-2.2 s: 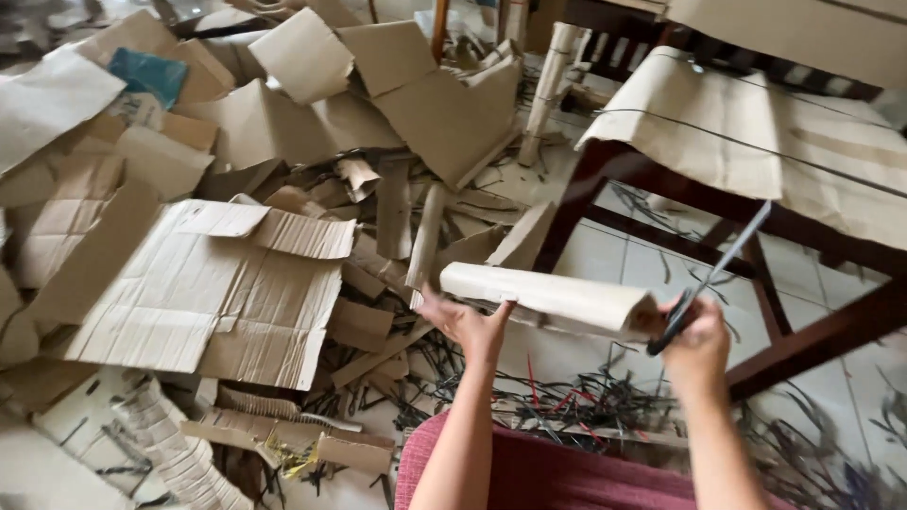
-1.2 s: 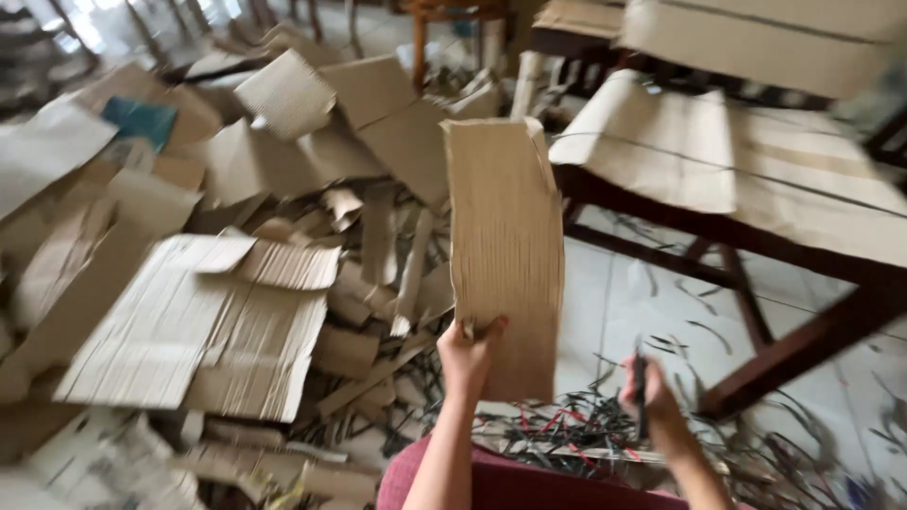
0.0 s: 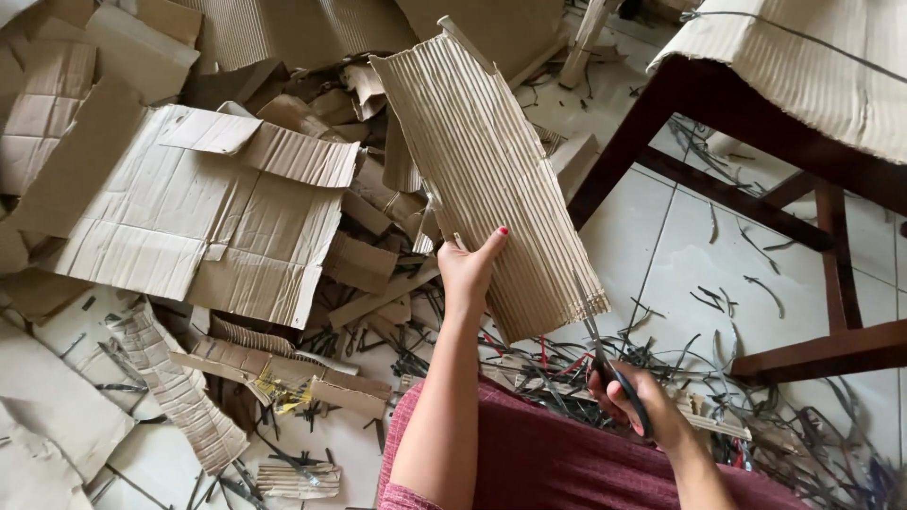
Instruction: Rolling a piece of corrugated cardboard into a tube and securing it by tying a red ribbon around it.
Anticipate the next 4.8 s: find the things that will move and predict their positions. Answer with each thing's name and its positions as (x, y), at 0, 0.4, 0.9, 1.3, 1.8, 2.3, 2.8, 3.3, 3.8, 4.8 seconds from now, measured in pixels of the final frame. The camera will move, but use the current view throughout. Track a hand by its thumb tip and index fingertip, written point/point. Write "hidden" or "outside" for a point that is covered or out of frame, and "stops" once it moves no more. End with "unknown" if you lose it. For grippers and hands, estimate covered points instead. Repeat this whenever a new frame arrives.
corrugated cardboard sheet: (489, 187) (489, 188) (489, 188) (486, 187) (511, 195) (540, 208) (539, 212) (560, 226) (538, 223) (554, 235)
black and red scissors: (604, 366) (599, 365) (595, 363) (597, 360) (597, 359) (597, 346) (596, 346) (609, 327) (601, 353) (625, 338)
left hand: (503, 228)/(460, 255) (505, 229)/(458, 256) (504, 230)/(462, 253) (501, 229)/(461, 252) (522, 236)/(484, 255) (539, 250)/(505, 256) (542, 250)/(497, 261) (555, 256)/(532, 252) (516, 238)/(509, 232) (532, 246)/(523, 228)
right hand: (612, 385)/(588, 391) (605, 385)/(584, 386) (602, 384)/(583, 394) (599, 386)/(589, 403) (591, 373)/(580, 386) (594, 368)/(584, 395) (584, 364)/(587, 400) (598, 358)/(616, 398) (596, 378)/(604, 402) (641, 357)/(612, 388)

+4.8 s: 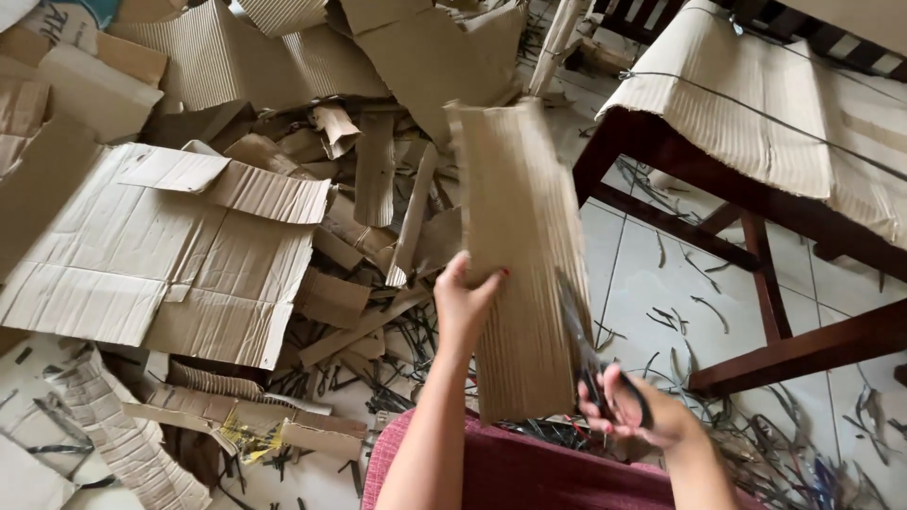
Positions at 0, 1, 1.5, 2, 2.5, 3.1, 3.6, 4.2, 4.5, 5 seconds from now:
corrugated cardboard sheet: (520, 262) (535, 274) (536, 284) (546, 294) (530, 332) (542, 344) (537, 366) (543, 371) (541, 373) (542, 381)
black and red scissors: (590, 357) (589, 344) (584, 348) (595, 327) (579, 346) (587, 342) (586, 374) (591, 368) (587, 366) (592, 357)
left hand: (500, 273)/(491, 256) (517, 284)/(509, 270) (515, 286)/(511, 273) (529, 300)/(523, 292) (492, 276)/(474, 236) (508, 299)/(512, 258) (517, 288)/(504, 267) (513, 302)/(516, 280) (514, 305)/(516, 282) (523, 314)/(526, 300)
right hand: (605, 373)/(581, 406) (590, 371)/(594, 395) (578, 366)/(580, 393) (595, 340)/(597, 370) (581, 363)/(587, 388) (591, 352)/(593, 382) (593, 387)/(593, 412) (591, 381)/(584, 403) (589, 381)/(598, 412) (591, 365)/(599, 400)

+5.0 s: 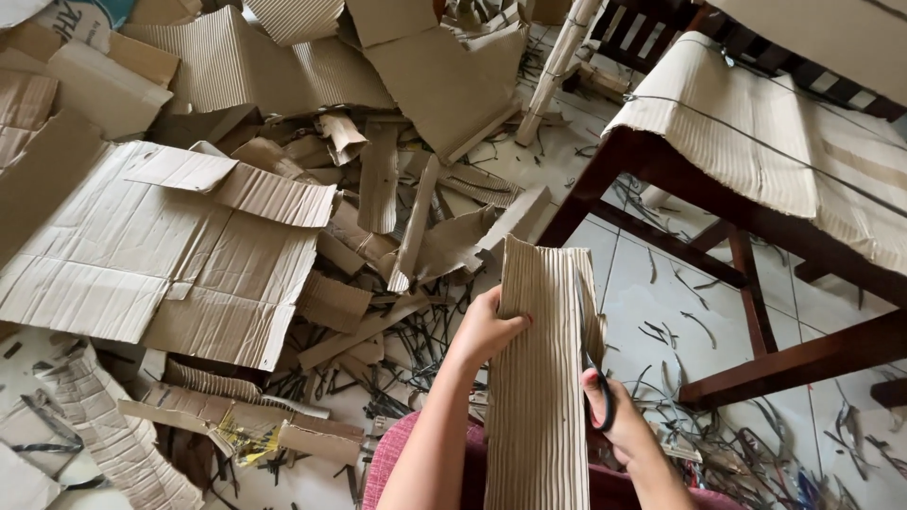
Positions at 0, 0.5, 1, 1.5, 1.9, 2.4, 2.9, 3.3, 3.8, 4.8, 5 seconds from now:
corrugated cardboard sheet: (541, 385) (540, 383) (542, 398) (512, 391) (505, 398) (507, 389) (506, 390) (525, 407) (504, 406) (521, 252) (550, 266)
black and red scissors: (590, 363) (585, 359) (585, 351) (570, 394) (592, 404) (581, 411) (569, 417) stops
narrow cardboard strip: hidden hidden hidden (563, 374) (563, 374) (571, 372) (602, 329) (622, 338) (528, 294) (469, 263) (469, 263)
left hand: (524, 320)/(527, 306) (534, 333)/(537, 323) (543, 349)/(548, 335) (499, 323)/(497, 301) (477, 312)/(474, 297) (485, 310)/(483, 296) (481, 317)/(478, 304) (509, 328)/(500, 304) (463, 337)/(445, 313) (532, 281)/(498, 237) (575, 327)/(548, 262)
right hand: (587, 372)/(594, 407) (582, 364)/(585, 400) (589, 359)/(590, 397) (569, 387)/(572, 409) (592, 420)/(595, 434) (559, 384)/(572, 389) (579, 362)/(584, 349) (606, 373)/(609, 367) (570, 339)/(570, 326) (531, 331)/(529, 299) (561, 342)/(559, 328)

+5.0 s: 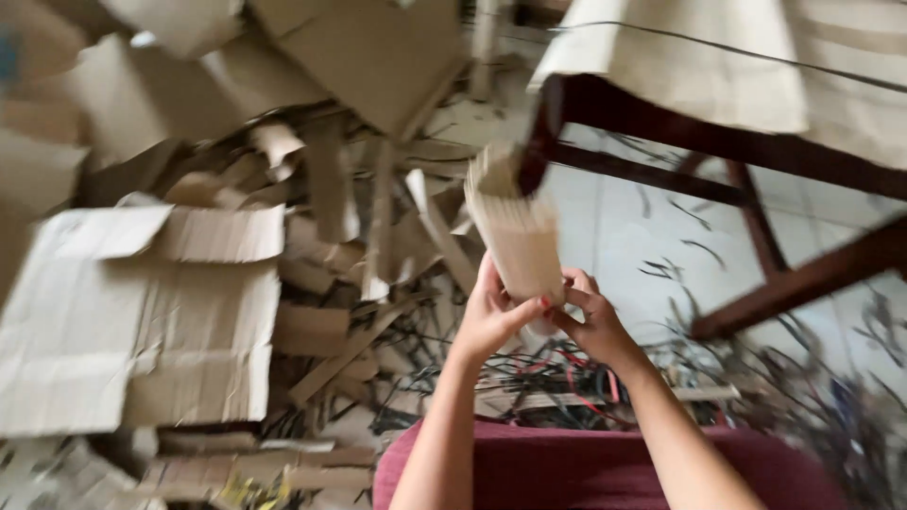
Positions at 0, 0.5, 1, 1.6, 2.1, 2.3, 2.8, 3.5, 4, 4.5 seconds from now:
corrugated cardboard sheet: (517, 241) (691, 274) (792, 289) (601, 261) (569, 289) (627, 292) (601, 297) (644, 307) stops
dark wooden chair with cardboard-covered seat: (737, 120) (737, 120) (737, 120) (737, 120) (737, 120) (737, 120) (737, 120) (812, 153) (690, 133) (677, 118)
left hand: (553, 305)/(512, 239) (593, 327)/(578, 267) (676, 385)/(661, 332) (632, 306)/(615, 286) (582, 348)/(563, 331) (619, 379)/(597, 360) (610, 354)/(597, 338) (624, 349)/(611, 329) (629, 347)/(621, 323) (647, 366)/(621, 330)
right hand: (549, 316)/(544, 302) (678, 305)/(681, 305) (756, 334)/(754, 332) (609, 332)/(612, 306) (623, 387)/(642, 362) (662, 408)/(671, 397) (643, 361)/(656, 337) (738, 302)/(765, 298) (666, 322)/(684, 324) (675, 338)/(683, 326)

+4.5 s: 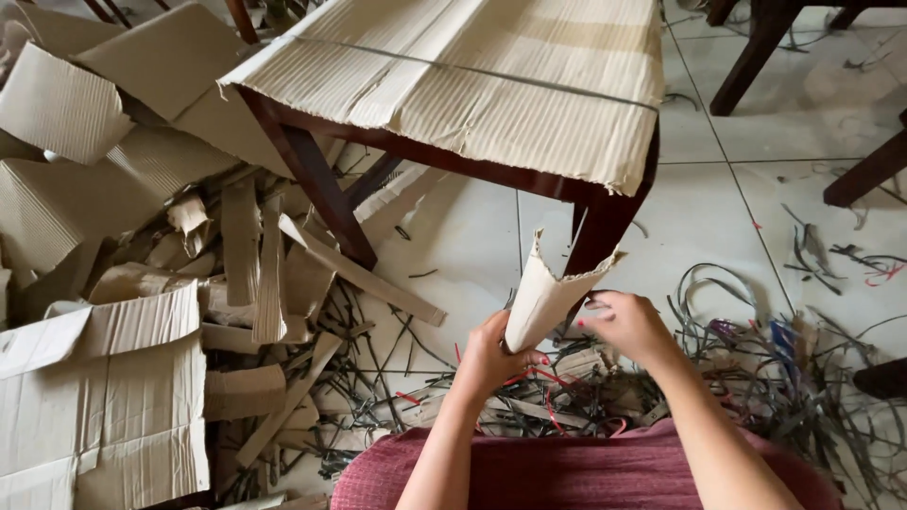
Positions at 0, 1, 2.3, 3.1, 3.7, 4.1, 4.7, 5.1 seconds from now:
corrugated cardboard sheet: (546, 297) (585, 242) (581, 249) (582, 259) (578, 251) stops
left hand: (545, 357)/(521, 326) (569, 288)/(545, 260) (550, 301)/(535, 255) (557, 307)/(520, 256) (496, 374)/(490, 335) (496, 371)/(496, 348) (540, 412)/(531, 395) (541, 424)/(533, 406)
right hand: (578, 321)/(589, 306) (582, 279)/(592, 274) (591, 292)/(594, 290) (589, 314)/(604, 281) (555, 372)/(544, 377) (524, 396)/(517, 394) (555, 354)/(571, 371) (582, 329)/(589, 356)

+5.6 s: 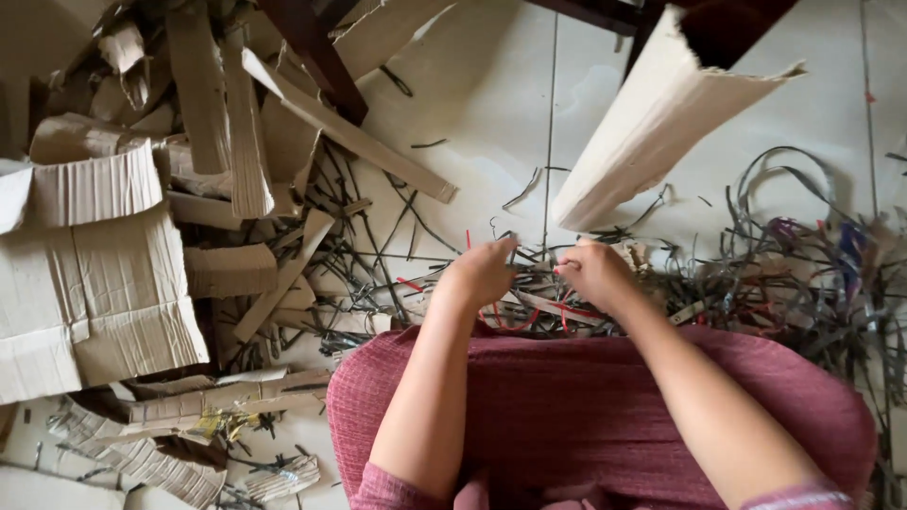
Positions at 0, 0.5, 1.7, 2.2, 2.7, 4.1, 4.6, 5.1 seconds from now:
black and red scissors: hidden hidden hidden hidden hidden (628, 267) (530, 264) (507, 275)
black plastic tie string: (536, 251) (573, 234) (490, 243) (511, 265) (535, 266) (549, 262) (528, 223) (493, 182)
left hand: (511, 272)/(517, 246) (517, 230)/(525, 241) (473, 236)/(480, 237) (490, 250)/(489, 250) (502, 254)/(503, 256) (532, 255)/(540, 267) (497, 223)/(501, 223) (458, 181)/(462, 183)
right hand: (563, 271)/(563, 268) (631, 250)/(622, 254) (532, 283)/(541, 293) (536, 296)/(539, 293) (610, 289)/(615, 291) (623, 285)/(616, 261) (532, 273)/(541, 248) (507, 290)/(510, 269)

